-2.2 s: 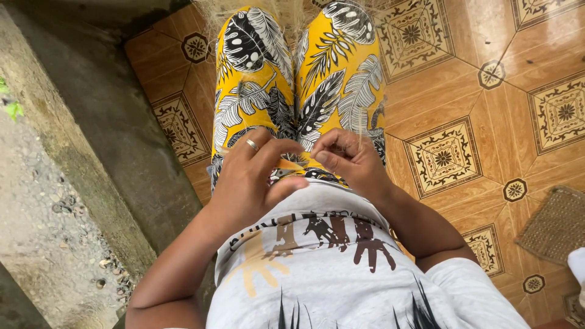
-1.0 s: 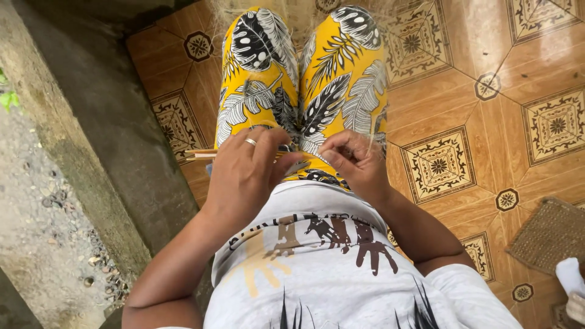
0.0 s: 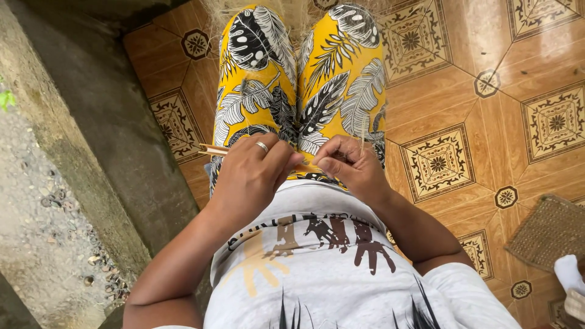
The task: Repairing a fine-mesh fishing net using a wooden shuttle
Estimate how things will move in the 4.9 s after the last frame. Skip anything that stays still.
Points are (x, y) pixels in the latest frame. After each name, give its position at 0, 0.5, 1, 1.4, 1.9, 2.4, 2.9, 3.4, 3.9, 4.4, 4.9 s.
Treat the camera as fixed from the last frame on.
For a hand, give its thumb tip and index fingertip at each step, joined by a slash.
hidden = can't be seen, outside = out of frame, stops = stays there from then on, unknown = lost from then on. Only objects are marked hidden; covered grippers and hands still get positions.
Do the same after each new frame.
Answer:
wooden netting shuttle: (247, 156) (240, 155) (248, 171) (251, 171) (244, 154) (247, 154) (259, 153) (312, 154) (311, 160) (298, 193) (280, 173)
fine-mesh fishing net: (292, 18) (292, 17) (290, 19) (289, 18) (290, 19) (291, 18) (291, 15) outside outside outside (282, 1)
left hand: (300, 153)/(286, 159) (294, 152)/(282, 140) (300, 168)/(287, 170) (306, 170)/(290, 175) (295, 144)/(278, 152) (296, 144)/(279, 153) (303, 147)/(295, 145) (329, 162)/(339, 148) (331, 166)/(346, 158) (314, 217)/(318, 209) (300, 183)/(292, 166)
right hand: (319, 159)/(315, 161) (317, 160)/(313, 158) (321, 148)/(316, 148) (321, 151)/(318, 149) (318, 158)/(315, 159) (317, 160)/(313, 162) (317, 161)/(314, 165) (327, 149)/(328, 148) (327, 145)/(323, 144) (321, 149)/(316, 149) (315, 157)/(311, 156)

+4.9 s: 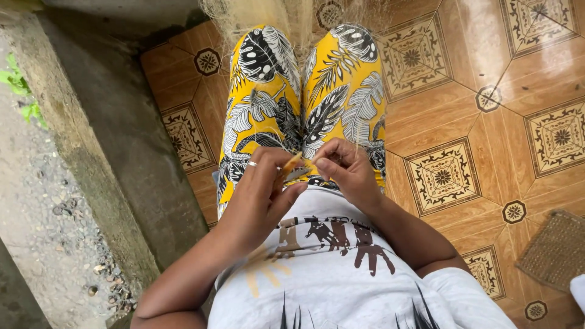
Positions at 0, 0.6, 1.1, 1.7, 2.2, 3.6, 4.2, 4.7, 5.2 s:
wooden netting shuttle: (283, 172) (305, 227) (288, 195) (290, 175) (287, 165) (295, 173) (298, 175) (303, 186) (302, 188)
fine-mesh fishing net: (288, 20) (289, 26) (291, 25) (294, 24) (295, 30) (300, 52) (303, 50) stops
left hand: (302, 181)/(295, 165) (319, 225)/(315, 224) (307, 196)/(317, 194) (308, 178)/(305, 174) (308, 171)/(295, 183) (317, 182)/(293, 183) (321, 182)/(299, 186) (317, 185)/(307, 193) (317, 187)/(306, 193)
right hand: (317, 161)/(314, 160) (318, 163)/(315, 162) (322, 162)/(317, 161) (322, 162)/(317, 162) (314, 171)/(310, 170) (308, 170)/(317, 178) (320, 160)/(319, 170) stops

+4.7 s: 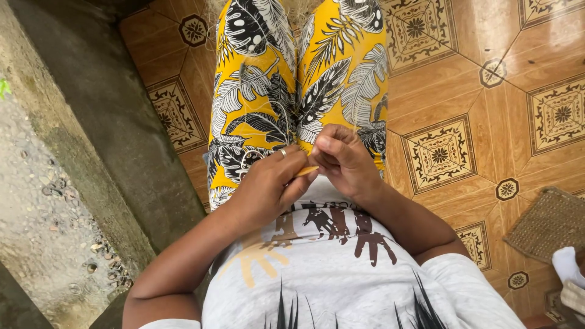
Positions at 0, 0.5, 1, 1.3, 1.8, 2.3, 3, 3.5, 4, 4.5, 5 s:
wooden netting shuttle: (298, 174) (297, 175) (297, 179) (298, 179) (298, 181) (295, 180) (283, 170) (292, 168) (272, 154) (295, 174) (292, 175)
fine-mesh fishing net: (298, 13) (296, 12) (297, 12) (297, 12) (298, 12) (300, 2) (301, 6) outside outside outside outside
left hand: (314, 172)/(302, 181) (314, 175)/(302, 181) (319, 176)/(306, 181) (319, 177)/(308, 181) (312, 180)/(303, 184) (306, 180)/(295, 186) (297, 167)/(285, 182) (315, 169)/(303, 171) (306, 141)/(303, 130) (322, 149)/(329, 143) (314, 146)/(324, 136)
right hand: (318, 142)/(314, 151) (320, 144)/(312, 153) (317, 150)/(303, 152) (310, 151)/(306, 152) (313, 144)/(310, 147) (314, 140)/(312, 145) (301, 169)/(299, 154) (316, 152)/(316, 144) (338, 137)/(339, 129) (333, 127)/(330, 122) (329, 129)/(327, 123)

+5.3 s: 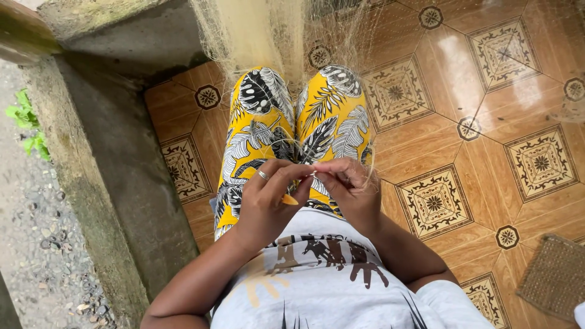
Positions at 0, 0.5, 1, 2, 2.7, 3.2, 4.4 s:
wooden netting shuttle: (286, 198) (284, 189) (279, 184) (260, 189) (269, 240) (240, 201) (247, 193)
fine-mesh fishing net: (272, 38) (270, 38) (269, 38) (269, 46) (274, 54) (280, 59) (284, 67)
left hand: (308, 177)/(311, 167) (306, 167)/(303, 162) (295, 166)/(295, 165) (296, 183)/(287, 161) (286, 253)/(297, 251) (259, 195)/(265, 223) (273, 182)/(270, 166)
right hand: (317, 169)/(313, 161) (313, 175)/(307, 161) (306, 176)/(304, 164) (316, 167)/(311, 165) (329, 158)/(328, 153) (315, 176)/(311, 171) (318, 188)/(314, 179)

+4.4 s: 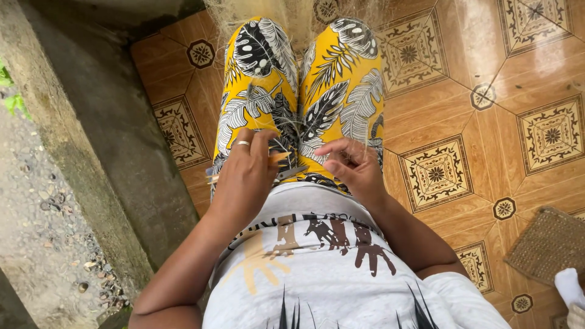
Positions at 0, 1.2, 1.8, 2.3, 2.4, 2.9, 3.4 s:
wooden netting shuttle: (245, 168) (276, 162) (291, 168) (306, 174) (309, 173) (323, 182) (326, 225)
fine-mesh fishing net: (288, 16) outside outside outside outside outside (284, 9)
left hand: (273, 156)/(271, 137) (305, 159)/(302, 154) (312, 174)/(329, 176) (339, 189)/(350, 167) (336, 182)/(348, 165) (351, 207)/(355, 197) (340, 266)/(341, 247)
right hand: (323, 163)/(319, 153) (320, 173)/(317, 173) (318, 185)/(311, 173) (324, 188)/(322, 179) (323, 184)/(322, 179) (316, 166)/(314, 166) (320, 163)/(310, 161)

